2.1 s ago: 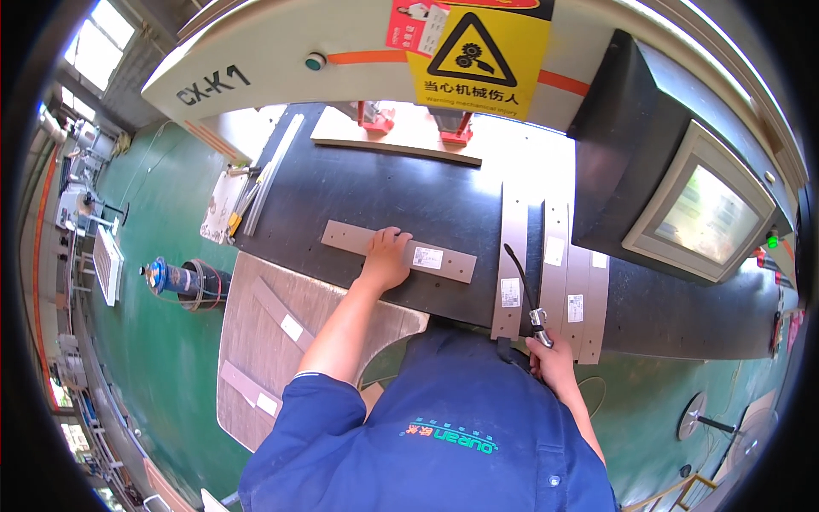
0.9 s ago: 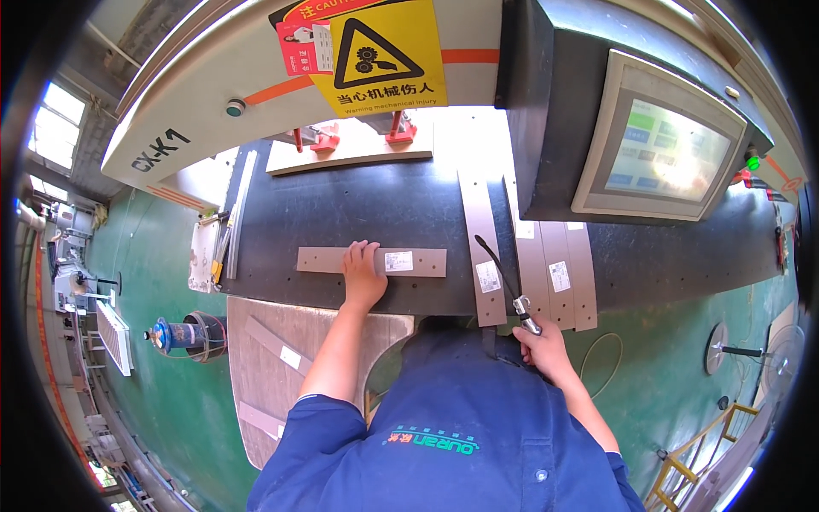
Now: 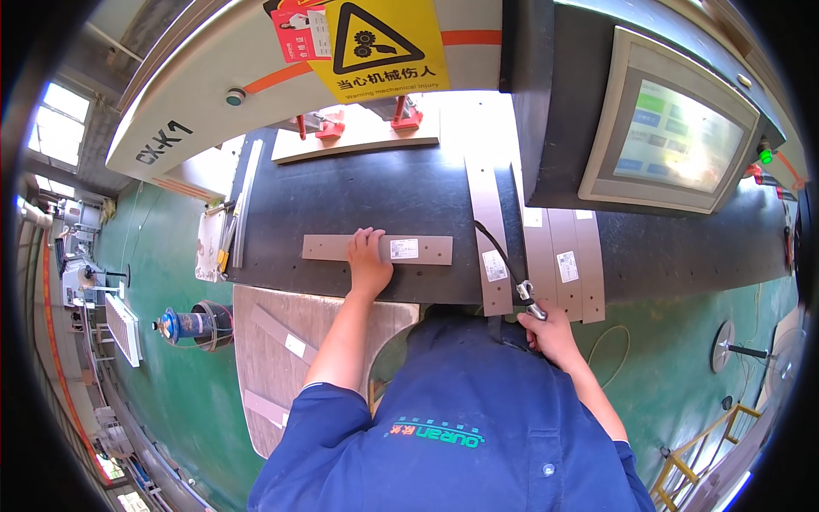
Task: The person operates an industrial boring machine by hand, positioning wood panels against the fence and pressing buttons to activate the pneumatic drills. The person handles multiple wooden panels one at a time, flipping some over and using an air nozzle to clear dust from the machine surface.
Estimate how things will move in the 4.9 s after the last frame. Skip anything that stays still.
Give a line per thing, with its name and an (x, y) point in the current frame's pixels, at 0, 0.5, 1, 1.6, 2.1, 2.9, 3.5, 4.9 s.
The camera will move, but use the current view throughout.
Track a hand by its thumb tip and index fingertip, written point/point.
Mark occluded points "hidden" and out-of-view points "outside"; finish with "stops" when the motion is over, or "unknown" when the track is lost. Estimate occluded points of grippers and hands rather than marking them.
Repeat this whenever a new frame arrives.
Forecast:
air blow gun with black nozzle: (526, 293) (531, 289) (544, 280) (520, 289) (532, 290) (533, 287) (543, 302) (533, 292)
narrow brown labelled panel: (376, 248) (376, 250) (376, 255) (376, 255) (376, 255) (376, 255) (376, 255) (373, 284)
wide light tan board: (354, 140) (354, 140) (354, 140) (358, 148) (359, 160) (334, 228) stops
narrow brown labelled panel: hidden hidden hidden hidden hidden (345, 189) (431, 195) (467, 231)
left hand: (377, 259)/(380, 231) (381, 258)/(384, 232) (375, 191)/(365, 172) (389, 123)/(391, 118) (385, 141)/(380, 129) (379, 203)/(360, 191) (464, 256)/(457, 214) (422, 312)/(436, 275)
right hand: (521, 316)/(525, 320) (526, 309)/(531, 315) (534, 300)/(538, 306) (512, 310)/(518, 316) (521, 309)/(523, 313) (524, 307)/(527, 312) (532, 322)/(534, 325) (525, 313)/(526, 315)

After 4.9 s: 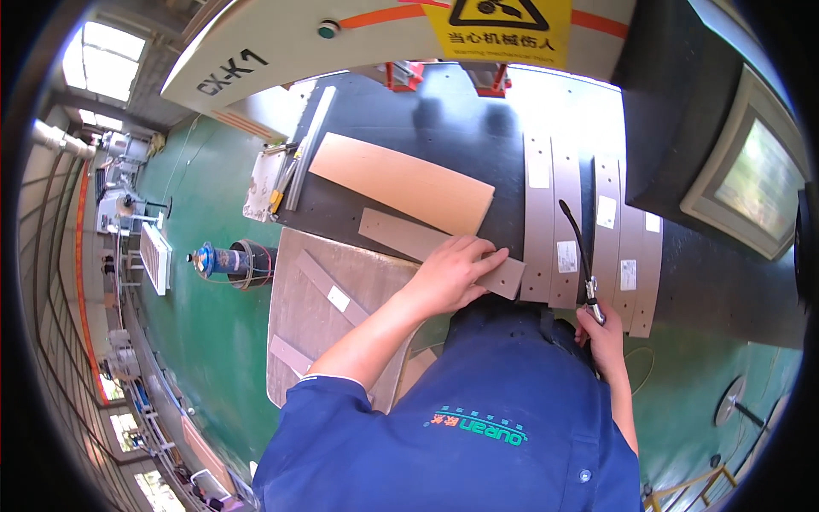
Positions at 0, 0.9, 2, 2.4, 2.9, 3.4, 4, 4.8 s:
air blow gun with black nozzle: (591, 292) (599, 296) (594, 280) (597, 282) (601, 288) (593, 286) (584, 284) (569, 293)
narrow brown labelled panel: (439, 251) (415, 126) (427, 127) hidden hidden hidden hidden hidden
wide light tan board: (403, 183) (403, 183) (414, 161) (427, 114) (436, 108) (435, 105) stops
left hand: (482, 289)/(505, 254) (459, 154)/(454, 126) (436, 190)/(405, 164) (462, 131)/(424, 116) (461, 122)/(436, 106) (475, 130)/(446, 110) (367, 72)/(330, 51) (384, 111)/(362, 79)
right hand: (580, 311)/(580, 314) (586, 312)/(587, 316) (584, 297)/(585, 302) (586, 299)/(588, 304) (588, 303)/(591, 311) (582, 304)/(586, 311) (573, 304)/(578, 311) (560, 313)/(563, 317)

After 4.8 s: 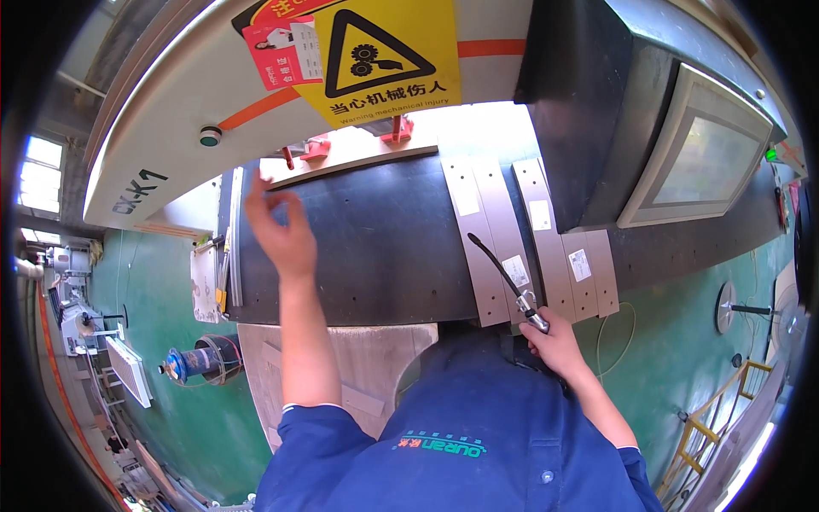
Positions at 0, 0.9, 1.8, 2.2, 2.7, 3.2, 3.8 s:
air blow gun with black nozzle: (526, 305) (570, 315) (631, 315) (626, 317) (636, 316) (674, 296) (676, 285)
narrow brown labelled panel: (472, 233) (472, 233) (458, 241) (455, 237) (579, 264) (666, 258) (674, 237)
left hand: (291, 196)/(260, 171) (494, 258)/(464, 230) (461, 301)/(429, 291) (451, 298)/(449, 297) (563, 316)/(556, 299) (645, 300)/(639, 297) (530, 313)/(504, 311)
right hand: (523, 326)/(527, 327) (560, 335)/(565, 341) (624, 335)/(627, 339) (622, 337)/(624, 340) (629, 335)/(631, 337) (662, 308)/(660, 304) (662, 292)/(663, 285)

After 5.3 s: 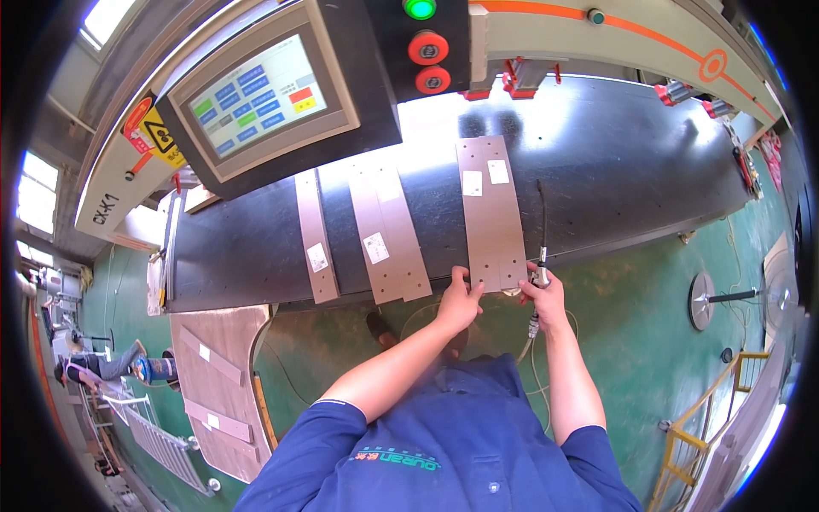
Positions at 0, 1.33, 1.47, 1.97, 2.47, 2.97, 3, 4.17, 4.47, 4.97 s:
air blow gun with black nozzle: (541, 262) (474, 271) (487, 266) (455, 271) (458, 271) (513, 257) (514, 257) (719, 200) (679, 155) (637, 141)
narrow brown labelled panel: (479, 214) (449, 208) (456, 199) stops
narrow brown labelled panel: (371, 230) (378, 233) (377, 234) (378, 233) (383, 241) (385, 235) (385, 235) (476, 223) (545, 221) (542, 231)
narrow brown labelled panel: (401, 227) (401, 227) (401, 227) (402, 229) (406, 232) (428, 230) (429, 229) (630, 209) (629, 210) (589, 207)
left hand: (482, 284)/(470, 276) (401, 275)/(368, 254) (390, 281)/(360, 261) (391, 294)/(383, 290) (399, 297)/(394, 295) (343, 293)/(311, 292) (343, 291)/(310, 290) (421, 317)/(406, 278) (464, 258)/(472, 214) (489, 181)/(510, 172)
right hand: (520, 282)/(525, 264) (461, 294)/(464, 281) (470, 290)/(474, 278) (439, 289)/(447, 283) (436, 287)/(442, 276) (481, 275)/(483, 261) (483, 275)/(485, 261) (704, 205)/(699, 196) (670, 162)/(664, 160) (626, 145)/(632, 152)

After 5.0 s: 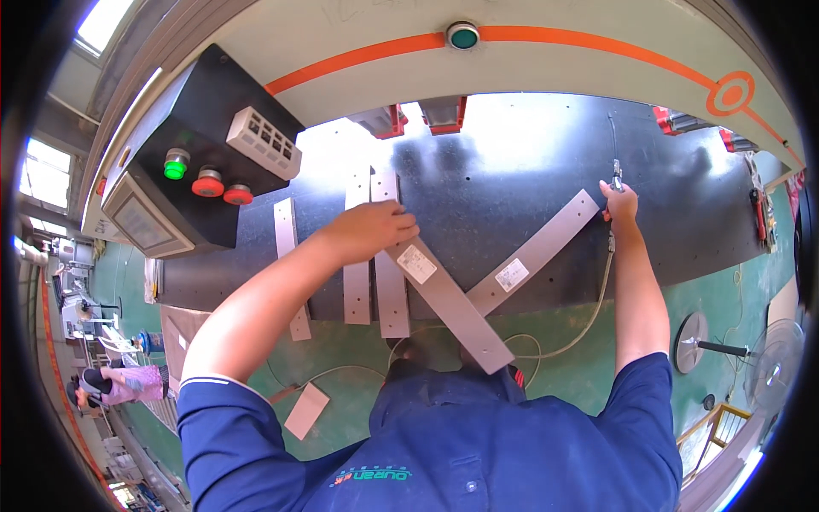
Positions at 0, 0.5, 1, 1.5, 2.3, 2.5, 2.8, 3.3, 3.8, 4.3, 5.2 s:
air blow gun with black nozzle: (617, 177) (552, 231) (499, 243) (476, 236) (513, 321) (516, 317) (517, 302) (518, 286) (515, 283) (530, 234) (507, 186)
narrow brown labelled panel: (390, 262) (390, 262) (390, 255) (400, 258) (400, 251) (401, 247) (401, 242) (407, 199) (404, 181) (401, 185) (408, 191)
narrow brown labelled panel: (357, 266) (357, 266) (359, 242) (370, 252) (370, 256) (371, 253) (372, 247) (378, 205) (377, 188) (374, 187) (380, 192)
narrow brown labelled panel: (442, 292) (428, 264) (437, 261) (432, 256) (433, 251) (434, 247) (435, 241) (439, 196) (436, 178) (431, 181) (439, 188)
narrow brown labelled panel: (535, 253) (526, 252) (481, 256) (463, 251) (463, 248) (463, 244) (464, 238) (469, 193) (465, 169) (460, 176) (468, 183)
left hand: (385, 237)/(411, 227) (431, 201)/(452, 195) (394, 285)/(364, 258) (407, 279)/(379, 261) (467, 297)/(437, 257) unknown
right hand: (601, 181)/(607, 190) (535, 245)/(552, 239) (492, 269)/(502, 238) (471, 260)/(476, 230) (506, 339)/(520, 344) (507, 335)/(520, 342) (506, 319)/(518, 326) (506, 303)/(520, 311) (502, 299)/(514, 308) (508, 241)/(510, 239) (483, 201)/(483, 186)

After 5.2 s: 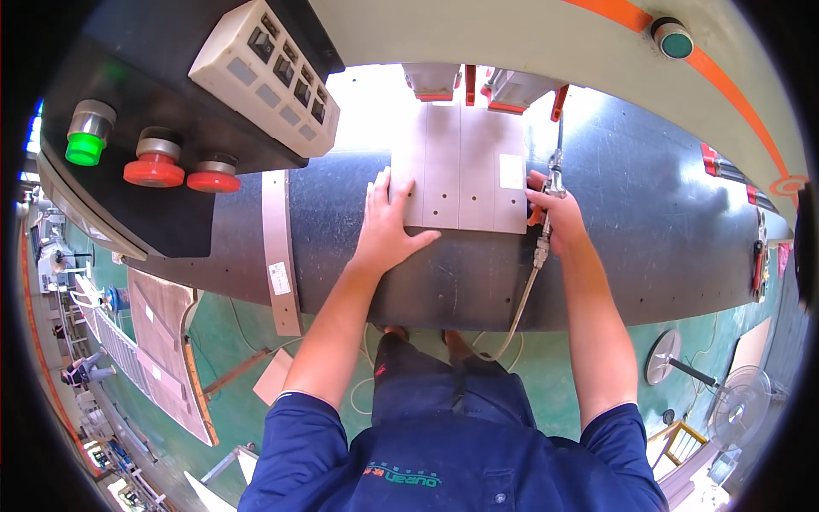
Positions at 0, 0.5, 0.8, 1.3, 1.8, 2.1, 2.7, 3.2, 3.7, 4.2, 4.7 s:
air blow gun with black nozzle: (554, 183) (549, 197) (546, 196) (546, 191) (548, 195) (555, 194) (549, 144) (542, 142) (568, 157) (538, 219) (528, 214)
left hand: (434, 236)/(412, 177) (458, 233)/(443, 187) (456, 231)/(442, 186) (459, 227)/(444, 183) (463, 233)/(447, 188) (454, 225)/(440, 180) (424, 153)/(395, 121) (428, 154)/(392, 124) (432, 175)/(397, 131) (431, 230)/(406, 183) (430, 230)/(405, 185)
right hand: (525, 195)/(525, 176) (520, 216)/(523, 190) (517, 217)/(522, 189) (519, 212)/(523, 184) (521, 218)/(525, 188) (531, 211)/(533, 187) (533, 145)/(524, 133) (530, 145)/(523, 132) (549, 159)/(544, 146) (517, 242)/(526, 225) (511, 236)/(531, 214)

